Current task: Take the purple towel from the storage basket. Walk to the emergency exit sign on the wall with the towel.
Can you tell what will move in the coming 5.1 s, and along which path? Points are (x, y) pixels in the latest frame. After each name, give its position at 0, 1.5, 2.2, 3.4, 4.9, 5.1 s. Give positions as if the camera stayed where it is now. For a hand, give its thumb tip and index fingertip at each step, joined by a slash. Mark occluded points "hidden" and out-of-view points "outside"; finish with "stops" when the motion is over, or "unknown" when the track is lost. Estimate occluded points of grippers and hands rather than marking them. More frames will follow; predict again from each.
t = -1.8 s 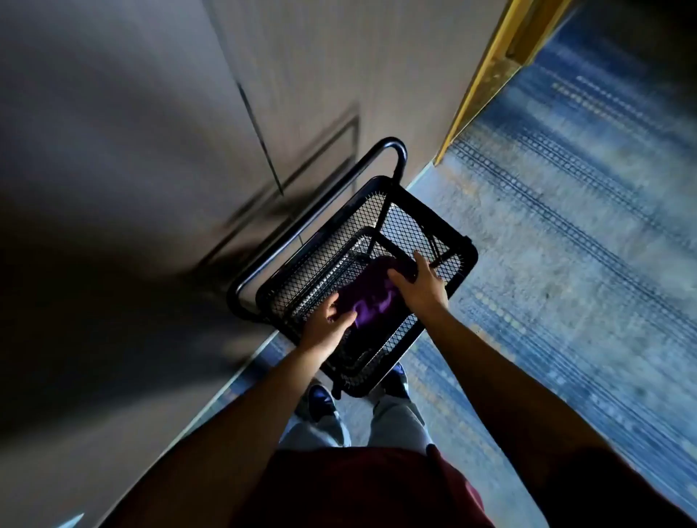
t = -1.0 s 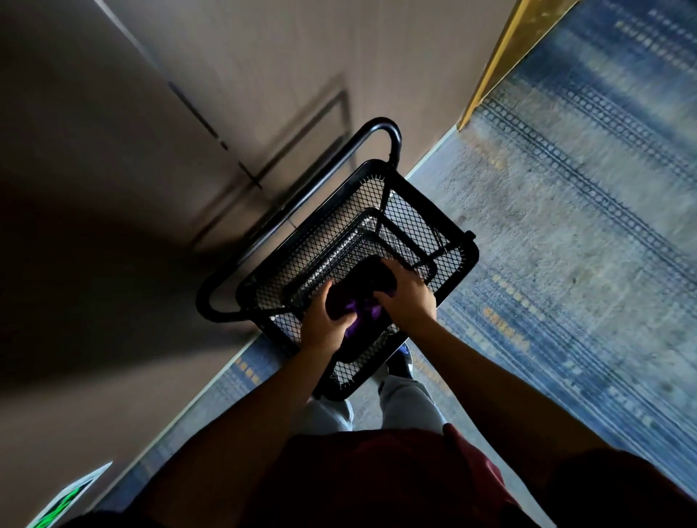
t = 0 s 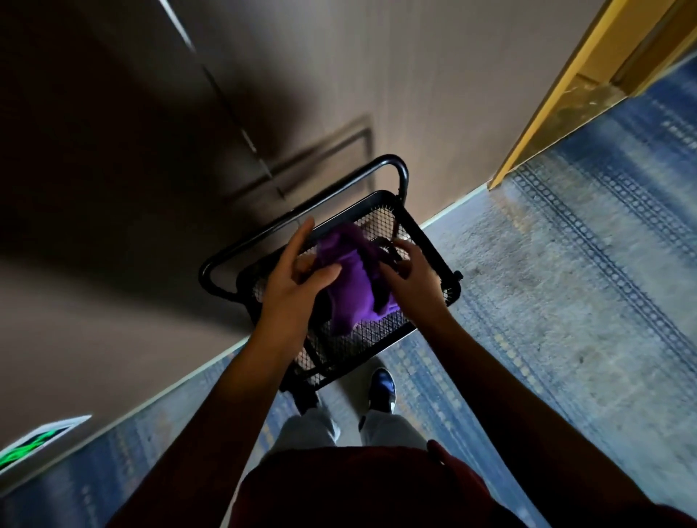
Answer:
purple towel: (353, 279) (47, 484) (40, 455) outside outside outside
left hand: (341, 273)/(317, 222) outside outside outside outside outside
right hand: (377, 265)/(393, 241) (41, 452)/(97, 375) (51, 364)/(8, 381) outside outside outside

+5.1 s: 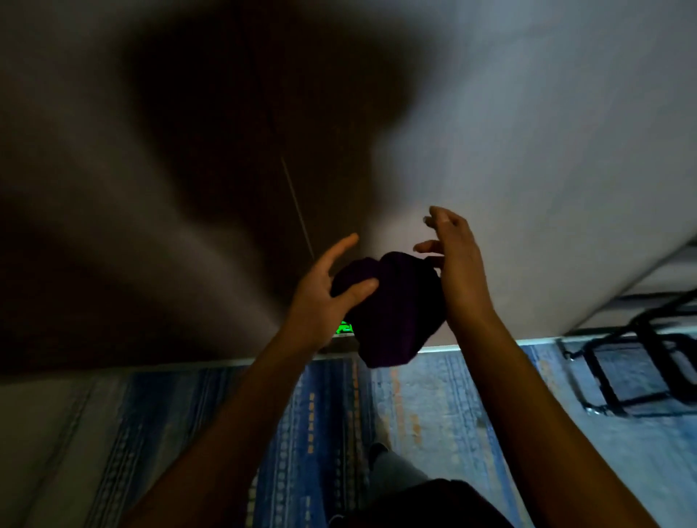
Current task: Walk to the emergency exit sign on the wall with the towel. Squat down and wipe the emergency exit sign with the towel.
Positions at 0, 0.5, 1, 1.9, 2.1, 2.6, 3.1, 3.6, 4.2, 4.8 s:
purple towel: (392, 305) (427, 264) (431, 283) (334, 351) (296, 371) (296, 394) (291, 338) (314, 379) (368, 363) (369, 353)
left hand: (373, 284)/(358, 238) (413, 229)/(410, 207) (434, 241)/(432, 223) (341, 327)/(367, 284) (313, 349)/(335, 311) (298, 395)/(327, 355) (295, 331)/(315, 309) (325, 359)/(342, 353) (365, 341)/(381, 340) (368, 338)/(384, 331)
right hand: (437, 213)/(429, 208) (445, 257)/(466, 227) (443, 267)/(477, 250) (370, 379)/(427, 391) (308, 366)/(353, 360) (325, 398)/(353, 403) (298, 347)/(329, 355) (320, 384)/(343, 388) (365, 361)/(389, 367) (363, 347)/(391, 351)

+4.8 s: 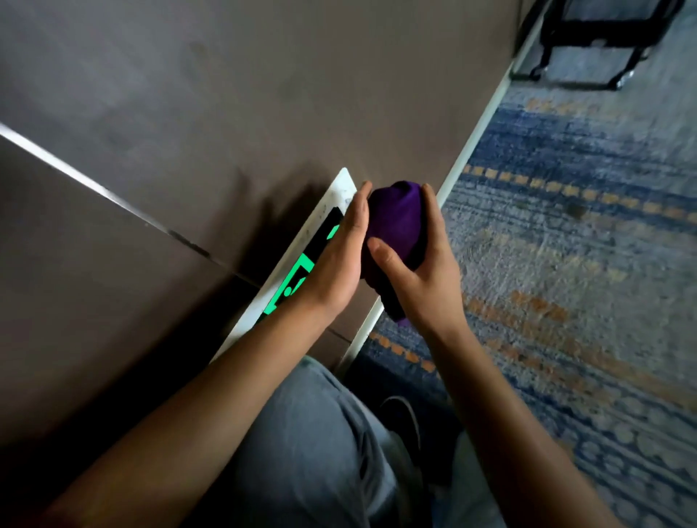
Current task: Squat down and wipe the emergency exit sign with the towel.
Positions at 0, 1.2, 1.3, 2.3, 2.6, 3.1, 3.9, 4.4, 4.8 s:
purple towel: (395, 240) (420, 241) (410, 234) (353, 191) (355, 211) (357, 207) (351, 218) (373, 258) (350, 229)
left hand: (362, 191)/(369, 178) (354, 188)/(380, 119) (345, 170)/(372, 108) (300, 166)/(327, 104) (299, 167)/(324, 106) (301, 168)/(327, 110) (302, 171)/(330, 116) stops
right hand: (375, 241)/(427, 186) (426, 218)/(462, 176) (416, 208)/(459, 167) (344, 179)/(370, 155) (348, 190)/(364, 169) (355, 191)/(369, 165) (357, 187)/(364, 176) (381, 229)/(388, 225) (360, 200)/(371, 191)

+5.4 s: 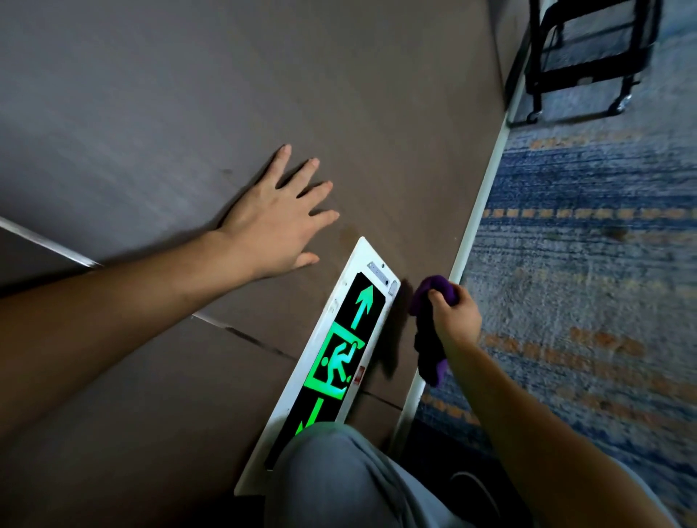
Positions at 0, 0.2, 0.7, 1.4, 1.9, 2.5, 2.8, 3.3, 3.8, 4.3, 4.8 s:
purple towel: (431, 323) (412, 326) (389, 310) (403, 286) (387, 282) (343, 321) (365, 315) (345, 316) (371, 303) (313, 371) (321, 375)
left hand: (322, 255)/(340, 202) (324, 255)/(341, 203) (321, 256)/(340, 206) (310, 253)/(324, 193) (313, 260)/(327, 203) (300, 275)/(303, 214) (291, 283)/(298, 224) (276, 303)/(285, 241) (241, 348)/(254, 281) (243, 361)/(258, 292) (228, 374)/(242, 308)
right hand: (433, 293)/(438, 286) (413, 295)/(418, 292) (395, 282)/(402, 275) (407, 250)/(416, 244) (377, 253)/(381, 236) (330, 308)/(336, 281) (355, 289)/(377, 258) (334, 295)/(343, 272) (362, 273)/(379, 248) (303, 361)/(320, 326) (312, 354)/(325, 320)

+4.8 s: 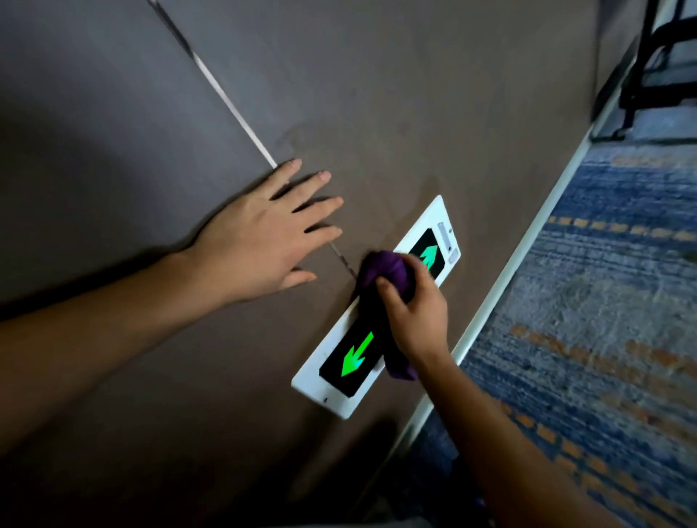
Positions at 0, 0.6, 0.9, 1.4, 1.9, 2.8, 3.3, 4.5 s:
purple towel: (386, 303) (358, 336) (397, 316) (359, 342) (392, 315) (366, 331) (312, 386) (350, 339)
left hand: (314, 271)/(337, 217) (321, 274)/(350, 225) (324, 273)/(353, 227) (324, 278)/(351, 228) (322, 280)/(350, 229) (282, 308)/(312, 250) (277, 316)/(311, 258) (278, 313)/(304, 268)
right hand: (382, 280)/(398, 255) (352, 314)/(369, 287) (402, 274)/(407, 259) (353, 319)/(366, 294) (389, 283)/(407, 264) (354, 308)/(374, 274) (308, 372)/(321, 337) (333, 322)/(351, 295)

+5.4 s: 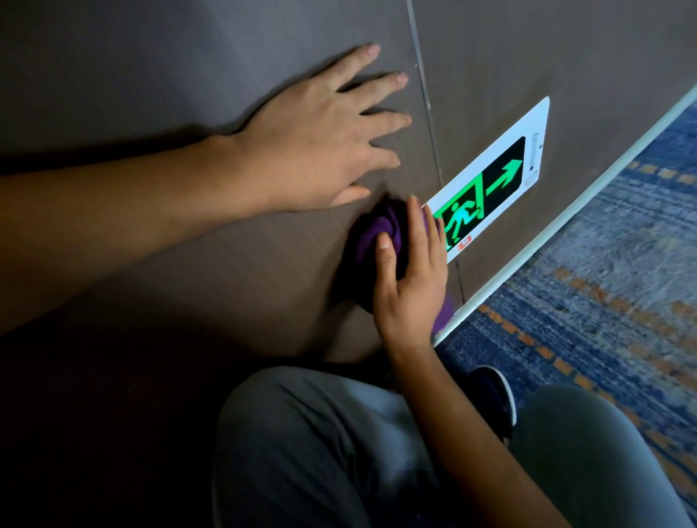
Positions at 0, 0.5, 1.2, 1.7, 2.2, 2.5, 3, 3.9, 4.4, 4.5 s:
purple towel: (390, 257) (390, 284) (386, 272) (401, 296) (399, 308) (416, 305) (405, 312) (398, 313) (419, 282) (419, 287)
left hand: (369, 187)/(400, 140) (377, 176)/(397, 131) (365, 202)/(400, 157) (365, 208)/(397, 167) (372, 228)/(402, 196) (369, 233)/(404, 198) (371, 197)/(407, 142) (372, 210)/(407, 161) (371, 215)/(403, 172) (367, 216)/(400, 172)
right hand: (388, 236)/(416, 202) (374, 280)/(393, 251) (366, 273)/(391, 235) (388, 303)/(406, 271) (384, 317)/(403, 283) (404, 309)/(426, 276) (405, 308)/(423, 285) (396, 309)/(413, 289) (422, 275)/(439, 262) (418, 282)/(434, 266)

